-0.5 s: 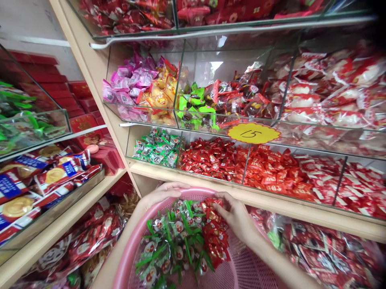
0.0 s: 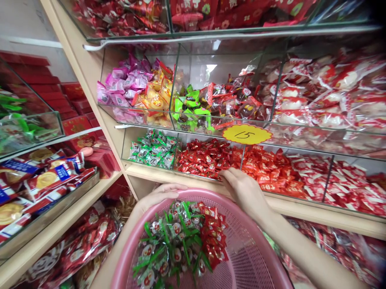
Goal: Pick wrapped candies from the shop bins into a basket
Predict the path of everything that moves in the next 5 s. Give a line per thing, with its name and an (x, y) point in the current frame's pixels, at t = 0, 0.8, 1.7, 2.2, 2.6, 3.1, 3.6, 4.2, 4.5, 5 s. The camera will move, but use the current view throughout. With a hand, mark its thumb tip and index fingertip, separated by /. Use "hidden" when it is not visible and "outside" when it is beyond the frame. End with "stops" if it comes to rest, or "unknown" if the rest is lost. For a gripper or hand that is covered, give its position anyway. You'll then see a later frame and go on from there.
pink plastic basket: (202, 255) (199, 255) (193, 260) (195, 253) (194, 244) (194, 245) (196, 248) (193, 254) (193, 252) (199, 252)
red wrapped candy: hidden hidden hidden hidden hidden hidden (209, 164) (235, 240) hidden hidden
right hand: (223, 179)/(222, 180) (224, 185)/(223, 188) (233, 220)/(230, 222) (230, 211)/(226, 210) (203, 168)/(204, 168) (204, 167)/(206, 167) (207, 165)/(207, 168) (248, 242)/(252, 257) (245, 239)/(242, 249) (218, 178)/(220, 182)

